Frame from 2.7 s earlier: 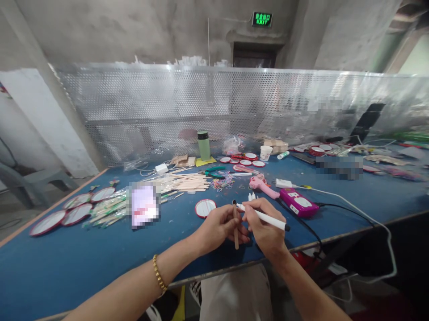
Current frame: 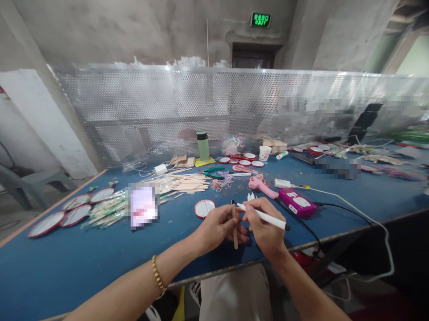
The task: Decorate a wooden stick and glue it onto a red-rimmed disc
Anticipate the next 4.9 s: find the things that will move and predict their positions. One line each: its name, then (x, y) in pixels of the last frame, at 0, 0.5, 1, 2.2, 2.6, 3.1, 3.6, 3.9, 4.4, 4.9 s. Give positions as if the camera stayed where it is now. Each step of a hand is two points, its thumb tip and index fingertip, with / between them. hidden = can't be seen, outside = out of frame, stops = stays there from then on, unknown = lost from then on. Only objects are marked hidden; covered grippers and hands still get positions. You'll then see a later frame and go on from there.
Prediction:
wooden craft stick: (235, 225) (235, 225) (235, 225) (227, 234) (227, 231) (228, 232) (222, 227) (234, 227) stops
white marker pen: (262, 216) (262, 216) (263, 216) (265, 209) (265, 217) (263, 214) (249, 218) (254, 215) (257, 220) (255, 218)
left hand: (247, 218)/(243, 219) (247, 219)/(243, 219) (248, 219)/(243, 219) (237, 226)/(230, 227) (237, 217)/(229, 222) (239, 224)/(232, 224) (233, 225)/(224, 215) (247, 223)/(237, 218) stops
right hand: (248, 205)/(243, 209) (248, 204)/(243, 209) (247, 204)/(242, 209) (251, 197)/(247, 196) (251, 205)/(247, 209) (245, 205)/(244, 207) (234, 210)/(232, 212) (239, 205)/(238, 210) (238, 209)/(237, 216) (238, 209)/(237, 217)

